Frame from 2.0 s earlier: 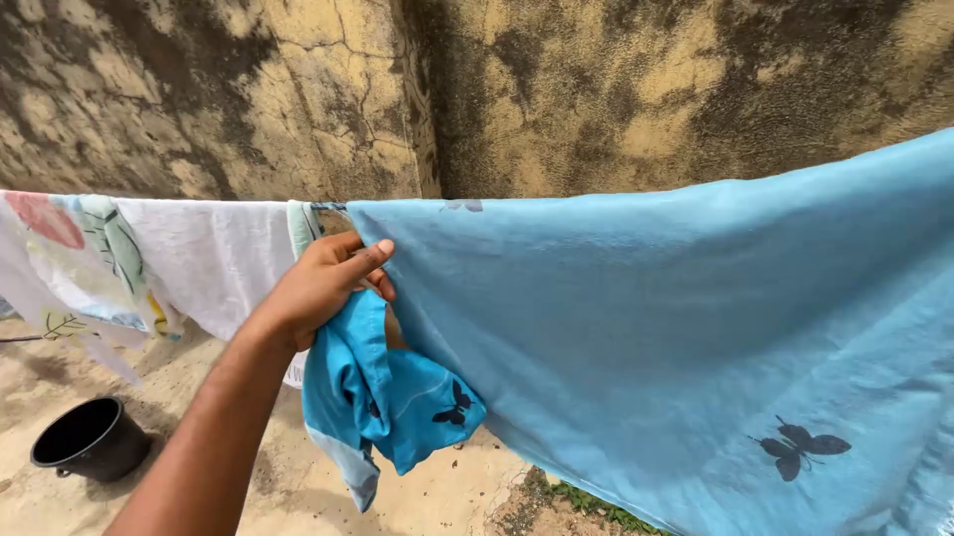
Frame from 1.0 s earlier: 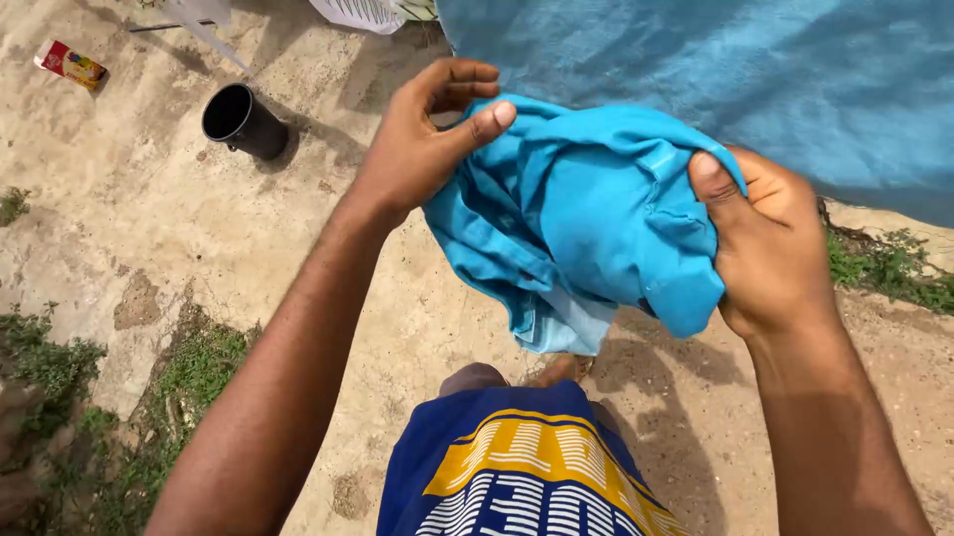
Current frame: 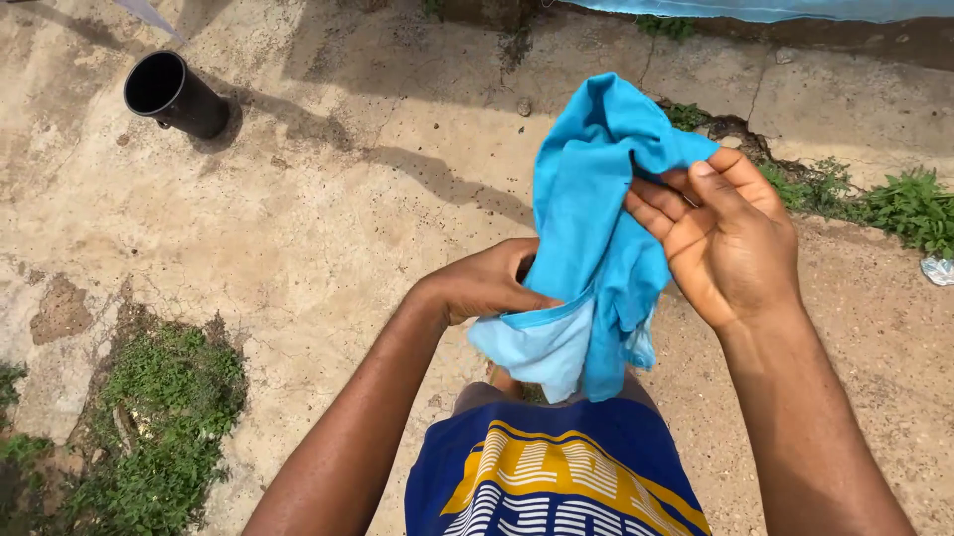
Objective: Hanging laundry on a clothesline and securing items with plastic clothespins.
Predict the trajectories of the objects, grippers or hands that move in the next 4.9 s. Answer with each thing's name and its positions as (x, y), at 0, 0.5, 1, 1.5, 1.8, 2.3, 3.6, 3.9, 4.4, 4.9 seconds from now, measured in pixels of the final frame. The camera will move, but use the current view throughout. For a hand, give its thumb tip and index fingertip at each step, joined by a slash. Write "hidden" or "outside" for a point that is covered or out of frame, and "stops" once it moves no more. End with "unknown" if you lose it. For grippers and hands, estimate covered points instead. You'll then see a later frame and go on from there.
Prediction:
small blue butterfly pillowcase: (596, 246) (558, 287) (604, 285) (600, 276) (671, 357) (606, 275) (598, 294) (619, 288) (607, 204) (619, 239)
left hand: (568, 284)/(582, 241) (574, 280)/(574, 254) (535, 293)/(535, 257) (642, 264)/(664, 278) (770, 502)/(778, 516) (375, 248)/(368, 233) (446, 224)/(427, 233) (448, 241)/(425, 235) (423, 214)/(430, 222) (419, 138)/(429, 121)
right hand: (695, 165)/(680, 152) (637, 227)/(632, 237) (750, 211)/(719, 219) (637, 281)/(626, 282) (662, 273)/(645, 270) (798, 273)/(780, 255) (759, 323)/(764, 276) (803, 309)/(790, 288) (761, 268)/(752, 251) (858, 285)/(844, 247)

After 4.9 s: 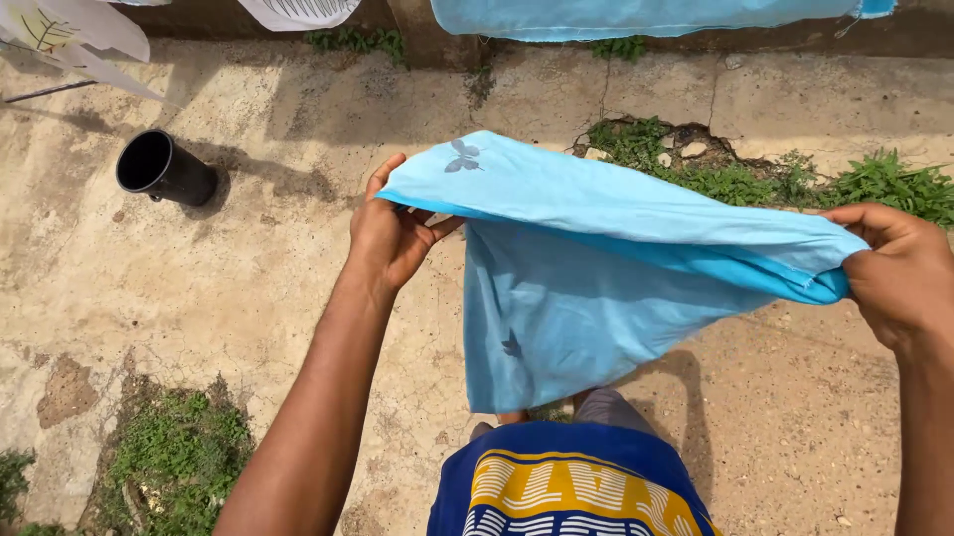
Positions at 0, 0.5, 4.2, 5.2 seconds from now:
small blue butterfly pillowcase: (596, 253) (592, 306) hidden hidden
left hand: (403, 183)/(412, 168) (436, 294)/(446, 269) unknown
right hand: (825, 271)/(806, 238) (787, 337)/(766, 311) unknown

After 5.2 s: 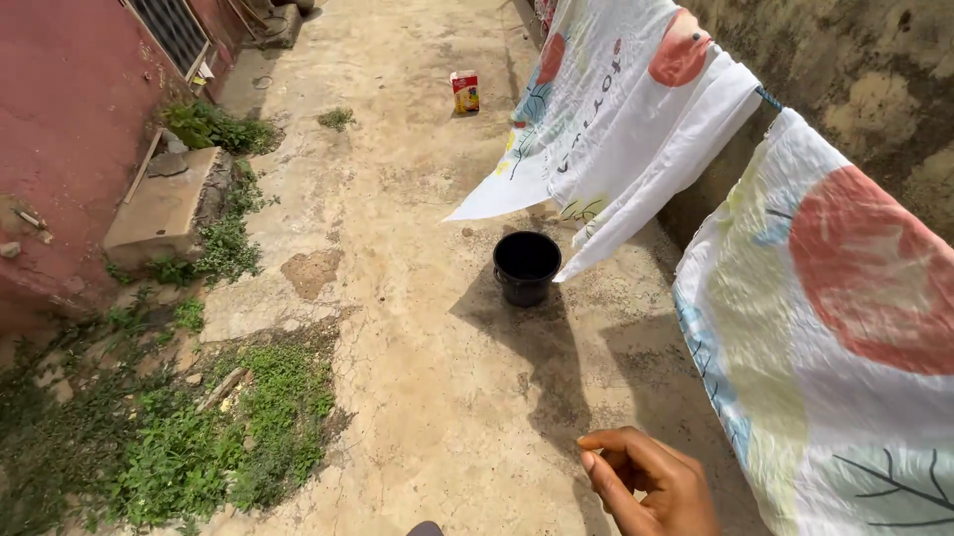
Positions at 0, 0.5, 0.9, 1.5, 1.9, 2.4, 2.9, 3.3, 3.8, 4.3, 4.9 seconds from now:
corn flakes box of clothespins: (465, 92) (465, 92) (465, 92) (465, 92) (465, 92) (465, 92) (465, 92) (465, 92) (465, 92) (490, 102) (478, 61)
left hand: (379, 514)/(379, 504) (417, 334)/(416, 334) (410, 102)/(439, 110) (386, 58)/(420, 55) (393, 36)/(422, 39) (404, 22)/(422, 32) (421, 12)/(436, 24) (445, 23)/(452, 37) (475, 62)/(476, 82) (486, 88)/(478, 97) (463, 59)/(462, 62)
right hand: (590, 458)/(586, 444) (560, 234)/(559, 227) (559, 143)/(546, 149) (507, 51)/(487, 68) (502, 37)/(488, 58) (495, 10)/(479, 28) outside/(480, 16) (499, 14)/(497, 28) (504, 93)/(508, 102) (507, 127)/(508, 128) (492, 54)/(496, 57)

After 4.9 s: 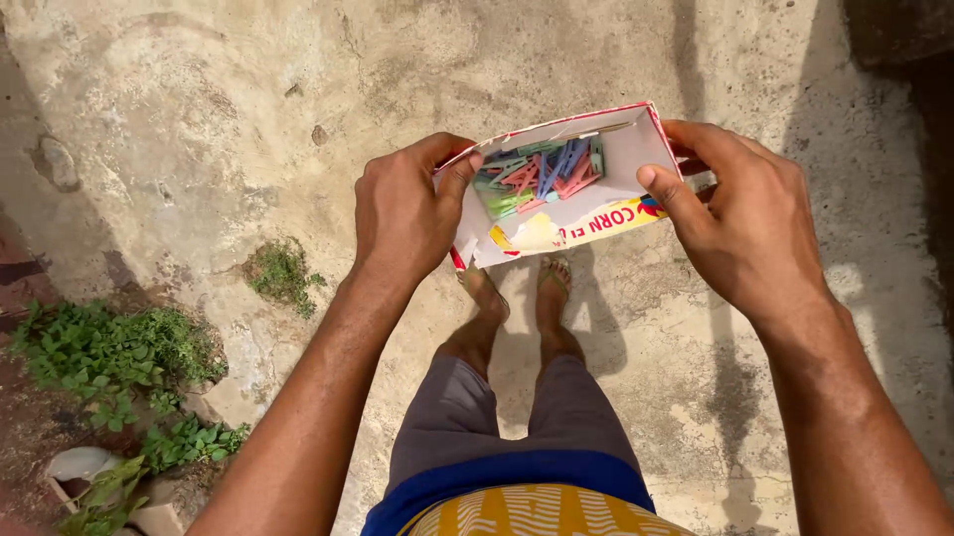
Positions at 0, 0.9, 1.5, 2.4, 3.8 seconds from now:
corn flakes box of clothespins: (559, 186) (460, 44) outside outside outside
left hand: (480, 165)/(474, 154) outside/(331, 5) outside outside outside
right hand: (645, 175)/(659, 153) (513, 93)/(474, 81) outside outside outside

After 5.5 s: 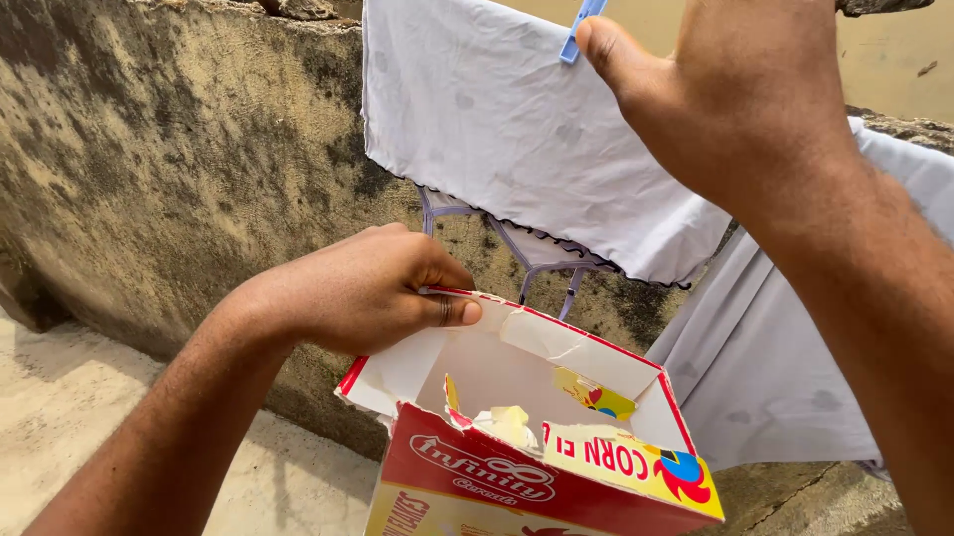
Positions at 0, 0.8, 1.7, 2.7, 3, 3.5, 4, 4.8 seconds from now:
corn flakes box of clothespins: (529, 432) (545, 525) (517, 520) (529, 483) (534, 474) (549, 459) (585, 470) outside
pink clothespin: hidden hidden hidden (552, 405) (556, 408) (598, 382) (587, 408) outside
mint green clothespin: hidden hidden hidden (598, 425) (603, 432) (658, 418) (654, 425) outside
left hand: (484, 317)/(466, 322) (497, 478)/(490, 481) (481, 464)/(471, 469) (502, 422)/(523, 401) (511, 411)/(549, 346) (506, 402)/(531, 408) (580, 437)/(570, 412) (705, 468)/(694, 460)
right hand: (573, 57)/(630, 1) outside outside (576, 427)/(558, 421) (575, 422)/(556, 416) (630, 415)/(590, 386) (614, 425)/(606, 437) outside

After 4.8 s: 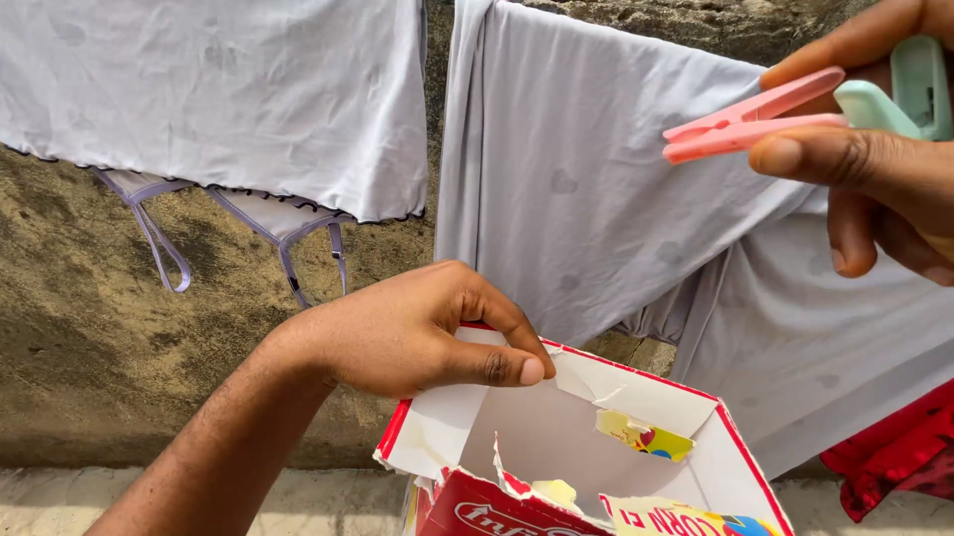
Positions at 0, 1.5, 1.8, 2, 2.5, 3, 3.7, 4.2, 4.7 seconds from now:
corn flakes box of clothespins: (581, 454) (614, 449) (519, 474) (425, 488) (312, 509) (315, 528) outside outside outside
pink clothespin: (753, 116) (685, 38) (685, 38) (685, 38) hidden hidden hidden hidden hidden
mint green clothespin: (899, 101) outside outside (948, 235) (642, 185) (488, 217) hidden hidden hidden
left hand: (536, 380)/(540, 378) (571, 347)/(581, 351) (487, 375)/(508, 382) (399, 400)/(427, 409) (290, 425)/(337, 425) (306, 434)/(345, 435) (355, 522)/outside outside outside
right hand: (768, 163)/(774, 114) outside outside (947, 253)/outside (657, 172)/(664, 145) (500, 252)/(534, 153) outside outside outside

